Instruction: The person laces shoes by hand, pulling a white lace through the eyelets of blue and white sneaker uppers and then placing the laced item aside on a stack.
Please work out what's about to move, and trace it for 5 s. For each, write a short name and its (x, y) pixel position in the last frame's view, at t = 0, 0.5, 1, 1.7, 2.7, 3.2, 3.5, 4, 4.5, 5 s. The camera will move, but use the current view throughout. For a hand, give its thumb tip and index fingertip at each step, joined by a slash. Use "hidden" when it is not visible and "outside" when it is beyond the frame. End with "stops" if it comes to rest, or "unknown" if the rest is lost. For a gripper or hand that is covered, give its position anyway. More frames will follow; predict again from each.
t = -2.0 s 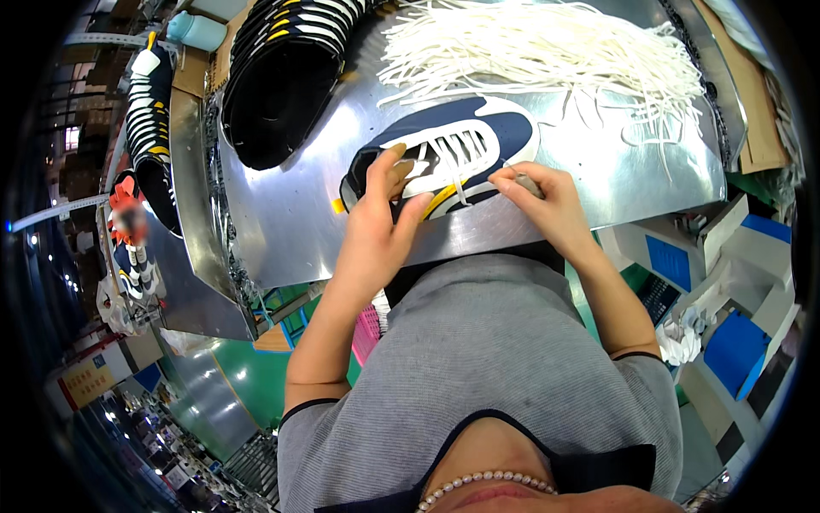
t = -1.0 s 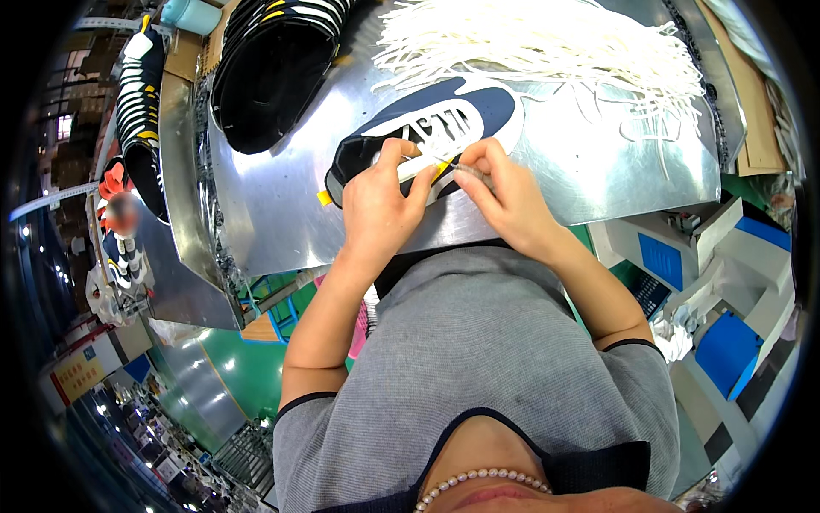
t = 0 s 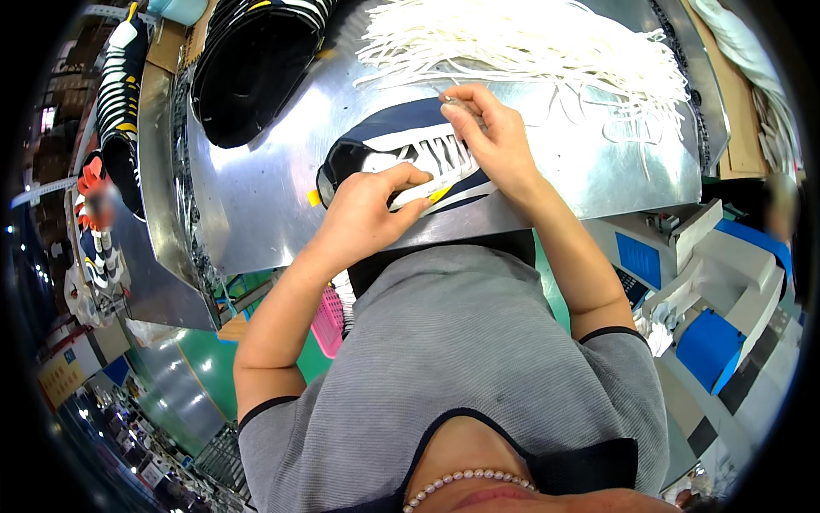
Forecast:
blue and white sneaker upper: (420, 156) (401, 162) (232, 200) (168, 154) (179, 147) stops
blue and white sneaker upper: hidden hidden hidden hidden (282, 74) (227, 148) (293, 193) (326, 187) (310, 167) (320, 173)
white shoelace: hidden hidden hidden hidden (451, 123) (460, 175) (438, 228) (395, 218) stops
small lacing awl: (461, 108) (468, 104) (472, 64) (378, 99) (459, 78) (402, 295) (454, 212) (397, 136) (393, 151) (393, 173)
left hand: (428, 202)/(423, 184) (353, 243)/(319, 223) (168, 280)/(178, 223) (202, 117)/(198, 113) (283, 31)/outside (182, 200)/(164, 197) (421, 189)/(412, 151) (324, 132)/(367, 161) (345, 156)/(360, 143) (357, 169)/(356, 155)
right hand: (444, 111)/(445, 99) (461, 114)/(455, 105) (454, 67)/(461, 65) (366, 106)/(373, 97) (443, 79)/(439, 78) (392, 342)/(379, 336) (439, 237)/(425, 232) (373, 142)/(372, 148) (371, 158)/(368, 161) (387, 175)/(386, 167)

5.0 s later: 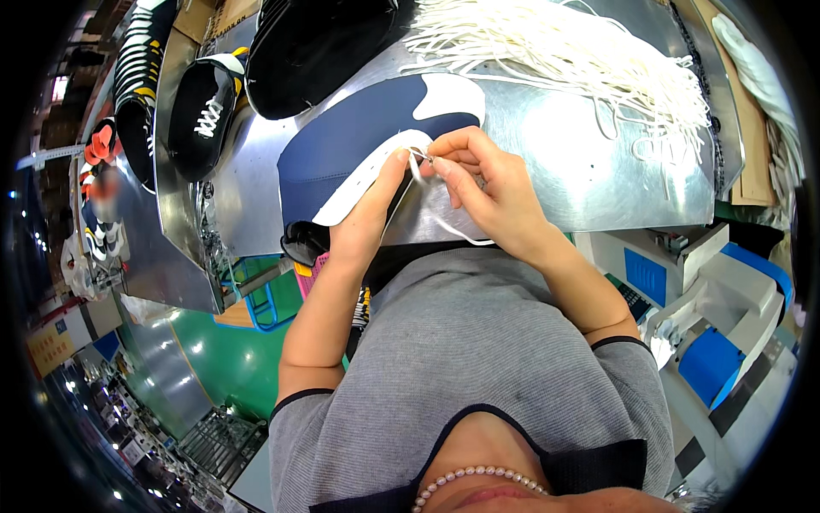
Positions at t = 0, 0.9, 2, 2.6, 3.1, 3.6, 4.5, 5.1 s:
blue and white sneaker upper: (378, 151) (389, 159) (285, 61) (398, 160) (396, 155) (396, 150) (391, 138) (388, 143)
white shoelace: (436, 212) (474, 242) (383, 121) (421, 153) (429, 150) (441, 116) (452, 207) (436, 210)
small lacing awl: (442, 164) (542, 107) (517, 243) (449, 127) (448, 121) (458, 165) (513, 116) (508, 123)
left hand: (404, 155)/(404, 141) (418, 177)/(418, 158) (290, 93)/(268, 70) (412, 172)/(400, 147) (423, 144)/(409, 146) (421, 146)/(410, 150) (402, 172)/(414, 171) (390, 162)/(392, 157)
right hand: (437, 166)/(435, 158) (503, 132)/(511, 97) (492, 254)/(501, 249) (424, 139)/(422, 123) (425, 137)/(430, 109) (446, 169)/(454, 160) (463, 146)/(484, 99) (470, 139)/(479, 113)

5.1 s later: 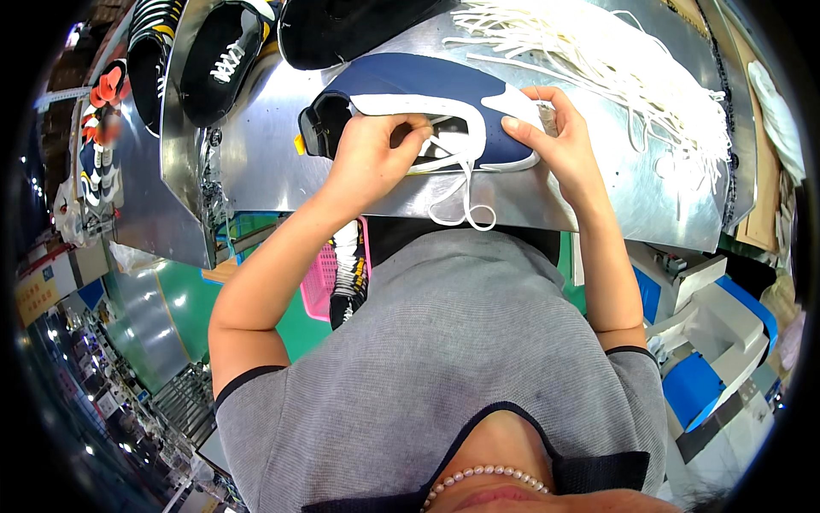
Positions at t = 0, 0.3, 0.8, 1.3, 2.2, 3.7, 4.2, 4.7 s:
blue and white sneaker upper: (423, 113) (427, 114) (465, 116) (482, 106) (450, 116) (460, 117) (451, 137) (456, 119)
white shoelace: (459, 190) (458, 194) (338, 110) (501, 147) (485, 171) (496, 156) (559, 145) (488, 138)
small lacing awl: (546, 115) (540, 120) (574, 123) (532, 113) (500, 115) (502, 88) hidden hidden
left hand: (418, 133)/(421, 129) (395, 121)/(396, 115) (224, 117)/(224, 115) (505, 106)/(507, 95) (470, 116)/(469, 99) (473, 115)/(468, 94) (390, 165)/(399, 167) (462, 108)/(454, 98)
right hand: (506, 124)/(517, 100) (500, 126)/(512, 104) (543, 119)/(550, 104) (505, 115)/(495, 115) (484, 125)/(498, 96) (497, 98)/(499, 86) (494, 89)/(497, 82) (493, 85)/(499, 78)

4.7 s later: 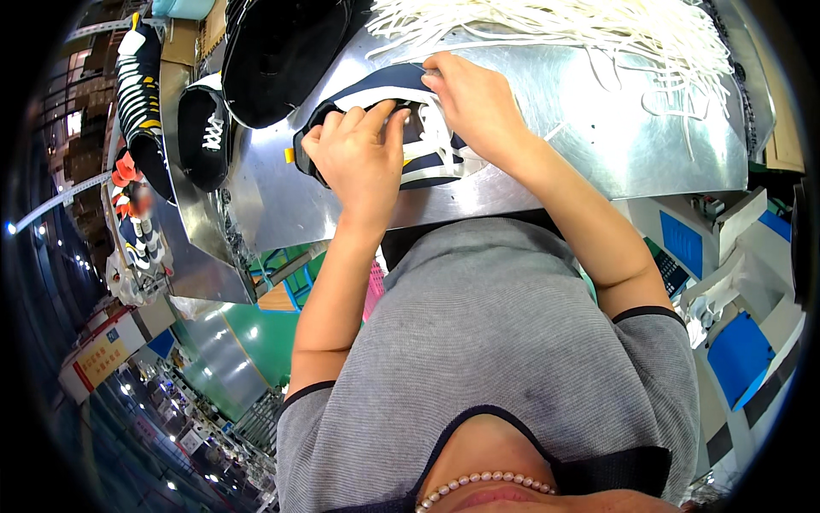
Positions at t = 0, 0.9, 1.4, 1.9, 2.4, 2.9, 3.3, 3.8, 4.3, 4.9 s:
blue and white sneaker upper: (397, 128) (390, 133) (391, 134) (395, 131) (401, 128) (396, 127) (399, 142) (404, 146) (409, 156) (404, 159)
white shoelace: (438, 135) (244, 160) (426, 133) (417, 134) (431, 113) (429, 113) (437, 151) (435, 180) (431, 159) (437, 169)
small lacing awl: hidden hidden (455, 103) (446, 140) (452, 151) (435, 161) (546, 138) (423, 145) (428, 89) (450, 138)
left hand: (401, 115)/(391, 108) (90, 282)/(84, 241) (402, 165)/(394, 161) (402, 166)/(394, 161) (406, 155)/(390, 140) (413, 168)/(406, 160) (413, 188)/(400, 187) (422, 192)/(409, 189) (408, 172)/(366, 135) (410, 154)/(389, 129)
right hand: (427, 80)/(432, 70) (433, 78)/(441, 68) (452, 115)/(453, 92) (447, 145)/(436, 128) (441, 152)/(451, 142) (432, 162)/(441, 156) (512, 141)/(508, 121) (411, 162)/(398, 140) (398, 123)/(397, 107) (430, 144)/(438, 129)

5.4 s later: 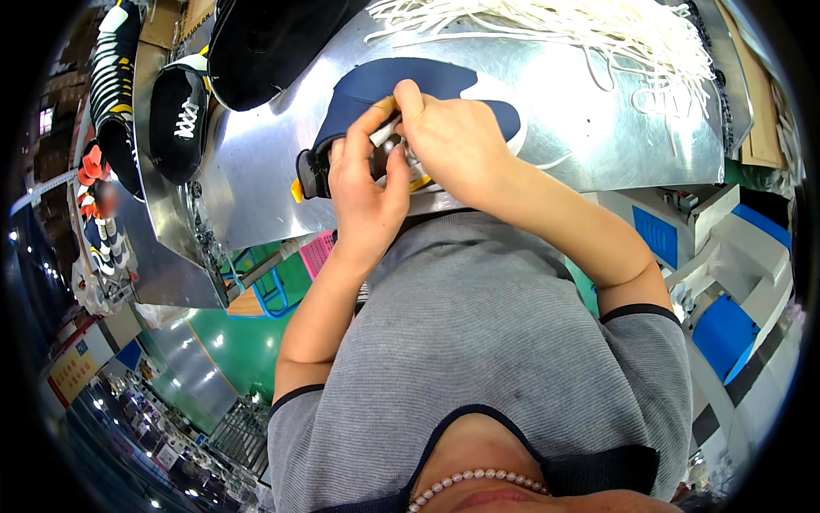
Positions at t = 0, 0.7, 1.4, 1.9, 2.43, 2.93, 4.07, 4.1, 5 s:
blue and white sneaker upper: (410, 126) (400, 115) (386, 65) (404, 105) (403, 114) (416, 107) (400, 137) (401, 134) (407, 143)
white shoelace: (410, 160) (403, 106) (413, 74) (438, 105) (432, 96) (439, 91) (456, 175) (457, 172) (444, 152)
small lacing awl: (460, 127) (461, 134) (476, 133) (489, 132) (459, 89) (476, 143) (447, 120) (449, 115) (452, 108)
left hand: (400, 148)/(389, 109) (370, 134)/(355, 105) (402, 112)/(389, 98) (417, 138)/(414, 115) (434, 138)/(413, 125) (435, 136)/(417, 129) (439, 172)/(434, 162) (441, 172)/(435, 163) (432, 133)/(395, 104)
right hand: (413, 137)/(417, 114) (460, 149)/(466, 129) (470, 149)/(464, 133) (462, 144)/(456, 134) (446, 97)/(446, 72) (471, 145)/(479, 141) (439, 141)/(431, 122) (439, 140)/(429, 121) (429, 119)/(429, 105)

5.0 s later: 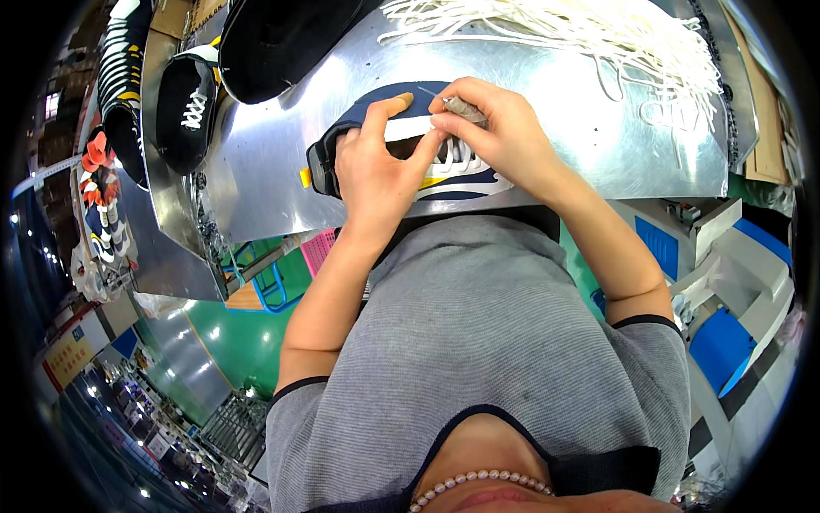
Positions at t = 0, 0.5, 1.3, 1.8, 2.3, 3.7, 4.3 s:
blue and white sneaker upper: (416, 144) (415, 140) (424, 136) (439, 142) (441, 127) (436, 128) (436, 143)
white shoelace: (452, 154) (453, 157) (453, 141) (446, 142) (461, 126) (458, 122) (465, 142)
small lacing awl: (463, 110) (458, 132) (485, 100) (485, 154) (468, 181) (479, 169) (507, 94)
left hand: (441, 134)/(406, 104) (429, 140)/(412, 107) (434, 153)/(406, 100) (424, 129)/(415, 105) (420, 122)/(400, 94) (440, 165)/(424, 144) (450, 184)/(442, 161)
right hand: (440, 121)/(440, 106) (460, 131)/(469, 122) (466, 104)/(469, 92) (454, 164)/(451, 154) (450, 191)/(442, 178) (472, 173)/(485, 167) (499, 104)/(497, 95)

